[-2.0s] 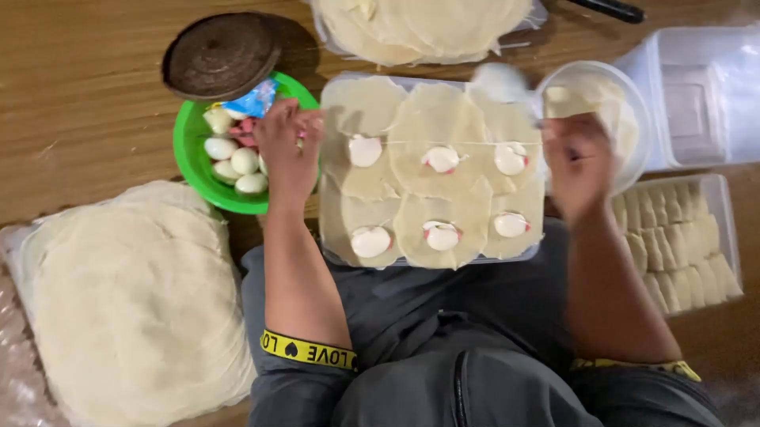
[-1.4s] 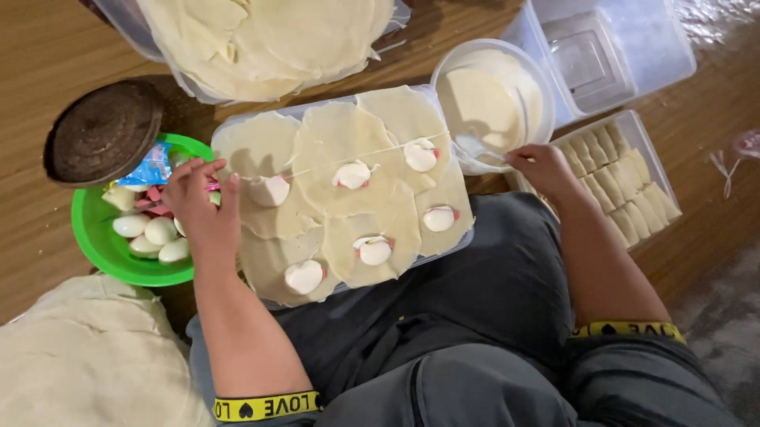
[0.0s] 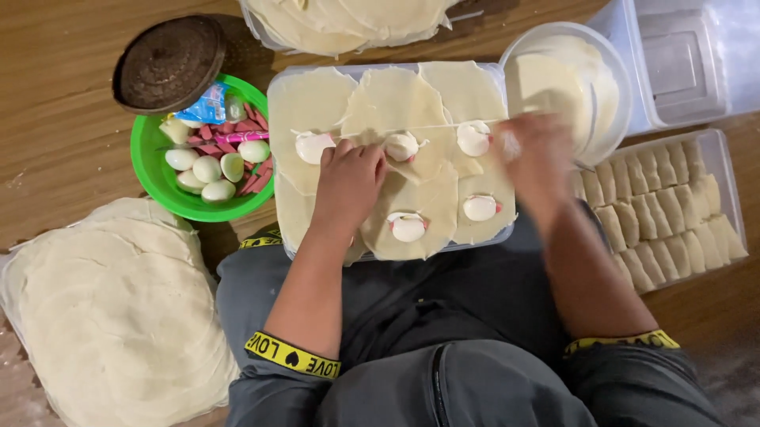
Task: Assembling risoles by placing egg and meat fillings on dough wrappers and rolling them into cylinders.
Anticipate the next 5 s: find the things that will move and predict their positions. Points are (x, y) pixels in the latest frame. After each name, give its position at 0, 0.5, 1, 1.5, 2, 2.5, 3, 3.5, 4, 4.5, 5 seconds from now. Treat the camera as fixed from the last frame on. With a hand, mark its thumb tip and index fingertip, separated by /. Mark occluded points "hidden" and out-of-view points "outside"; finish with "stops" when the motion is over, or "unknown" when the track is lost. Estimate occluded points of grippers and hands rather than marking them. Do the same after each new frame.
metal spoon: (556, 135) (552, 164) stops
dough wrapper with egg filling: (399, 133) (394, 138) (396, 136) (408, 131) (397, 129) (399, 130) (396, 125) (396, 119) (397, 104) (400, 78) (431, 98)
left hand: (387, 162)/(377, 169) (369, 131)/(368, 140) (345, 151)/(352, 146) (388, 163)/(394, 152) (393, 161)/(391, 147) (396, 172)/(401, 133) (389, 149)/(383, 136) (385, 138)/(377, 117) (397, 99)/(388, 102) (394, 64)/(389, 67) (444, 139)/(449, 100)
right hand: (499, 135)/(501, 124) (397, 159)/(392, 144) (434, 150)/(425, 133) (430, 139)/(430, 139) (409, 151)/(409, 127) (428, 107)/(437, 99) (412, 162)/(414, 128) (421, 140)/(420, 116) (428, 104)/(421, 100) (434, 78)/(431, 70) (467, 110)/(467, 66)

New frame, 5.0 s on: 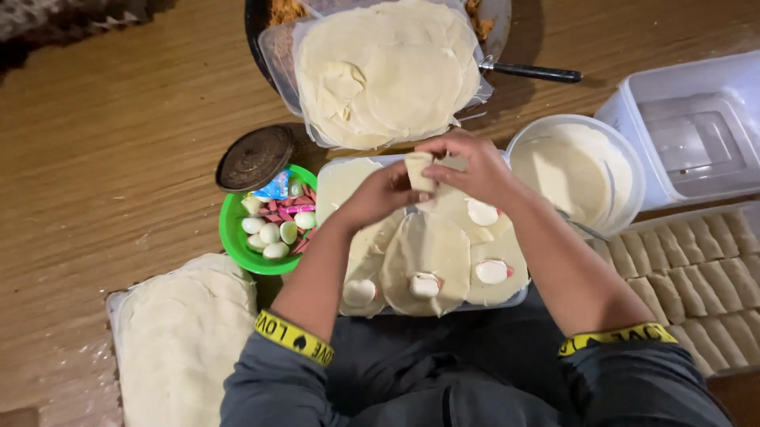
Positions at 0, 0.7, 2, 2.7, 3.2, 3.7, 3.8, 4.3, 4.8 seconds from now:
dough wrapper with egg filling: (420, 173) (508, 243) (738, 256) hidden hidden hidden hidden hidden hidden
dough wrapper with egg filling: (426, 270) (426, 270) (426, 270) (407, 264) (394, 263) (412, 265) stops
left hand: (423, 202)/(427, 173) (466, 242)/(501, 228) (389, 310)/(384, 294) (389, 279)/(382, 273) (374, 277)/(367, 275) (389, 283)/(389, 283) (397, 288)/(399, 283) (425, 298)/(418, 266) (409, 288)/(402, 274)
right hand: (427, 180)/(423, 150) (512, 269)/(528, 224) (731, 264)/(750, 247) (435, 278)/(432, 271) (392, 290)/(387, 275) (448, 287)/(442, 271) (456, 288)/(451, 275) (426, 280)/(426, 280) (416, 289)/(412, 269)

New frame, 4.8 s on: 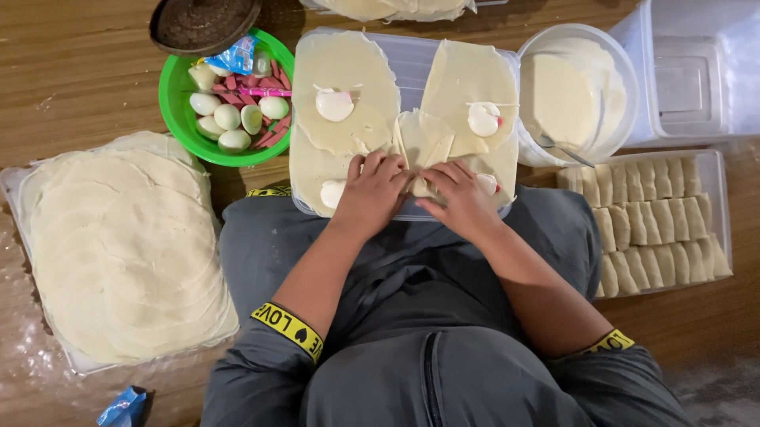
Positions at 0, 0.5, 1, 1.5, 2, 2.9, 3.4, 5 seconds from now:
dough wrapper with egg filling: (422, 166) (418, 161) (422, 166) (426, 149) (431, 132) (469, 109) (506, 173) (726, 185)
left hand: (408, 195)/(404, 178) (418, 210)/(422, 186) (401, 195)/(400, 181) (409, 178)/(404, 158) (416, 136)/(414, 137) (451, 130)/(458, 95) (462, 135)/(496, 125) (285, 76)/(279, 63)
right hand: (420, 197)/(421, 173) (444, 146)/(443, 141) (423, 209)/(427, 183) (433, 183)/(434, 168) (446, 151)/(443, 137) (478, 120)/(487, 84) (514, 240)/(539, 137) (709, 200)/(720, 189)

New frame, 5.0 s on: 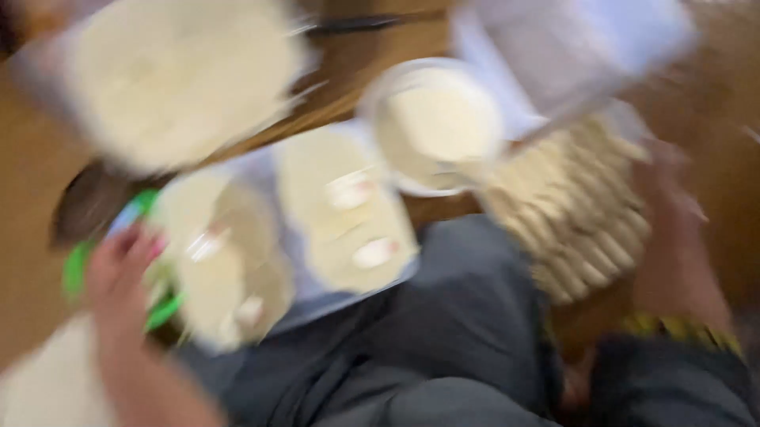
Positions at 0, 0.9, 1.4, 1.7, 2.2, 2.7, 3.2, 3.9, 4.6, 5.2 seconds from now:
dough wrapper with egg filling: (208, 231) (189, 241) (192, 242) (183, 243) (177, 250) (200, 240) (190, 248) (192, 230) (196, 206) (199, 207)
left hand: (144, 252)/(141, 240) (188, 285)/(177, 282) (170, 253)/(169, 249) (156, 252)/(144, 242) (141, 258)/(143, 261) (183, 265)/(183, 246) (188, 271)/(183, 254) (186, 237)/(173, 225) (190, 229)/(178, 214) (177, 228)/(169, 203)
right hand: (631, 169)/(638, 154) (217, 266)/(212, 261) (193, 246)/(182, 233) (169, 273)/(155, 253) (177, 275)/(157, 255) (219, 247)/(212, 244) (183, 275)/(171, 251) (186, 241)/(180, 232) (197, 225)/(177, 207) (214, 214)/(195, 198)

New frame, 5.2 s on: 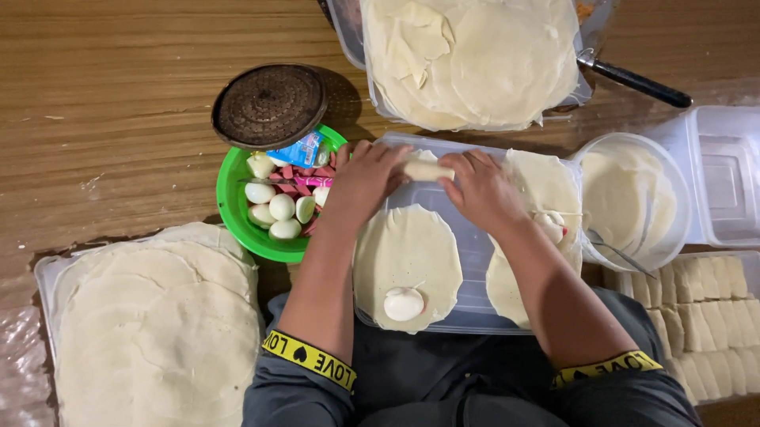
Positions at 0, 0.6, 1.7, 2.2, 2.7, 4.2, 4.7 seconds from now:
dough wrapper with egg filling: (426, 170) (451, 173) (759, 339) (730, 295) hidden hidden hidden
left hand: (405, 181)/(409, 153) (433, 197)/(442, 161) (412, 290)/(428, 262) unknown
right hand: (447, 184)/(445, 162) (463, 175)/(471, 145) (742, 348)/(748, 351) (731, 305)/(739, 299) (693, 285)/(693, 287) (439, 294)/(435, 291) (409, 325)/(394, 316)

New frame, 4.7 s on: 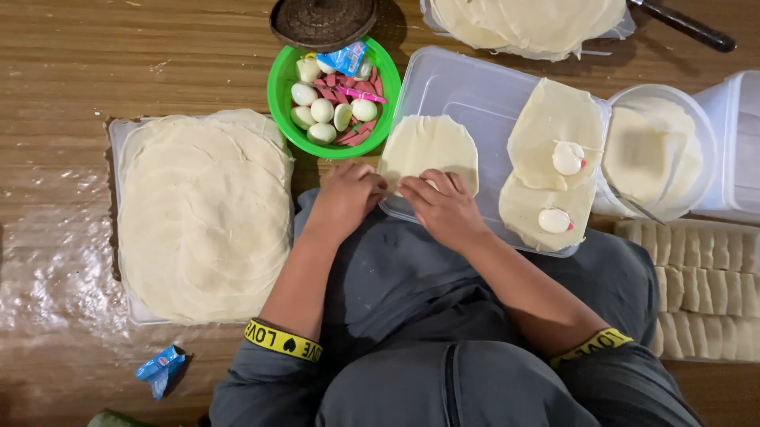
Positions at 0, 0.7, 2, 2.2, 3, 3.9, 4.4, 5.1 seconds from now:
dough wrapper with egg filling: (425, 168) (446, 175) (441, 161) (440, 161) (442, 151) (462, 155) (510, 190) (722, 268)
left hand: (381, 196)/(380, 184) (422, 207)/(433, 183) (435, 169)/(425, 157) (433, 170)/(426, 153) (431, 160)/(427, 141) (487, 173)/(491, 132) (521, 195)/(569, 185) (536, 245)/(536, 226)
right hand: (415, 199)/(402, 186) (472, 200)/(469, 198) (447, 180)/(449, 171) (447, 179)/(448, 169) (451, 165)/(453, 142) (522, 161)/(534, 117) (563, 269)/(619, 204) (738, 287)/(744, 285)

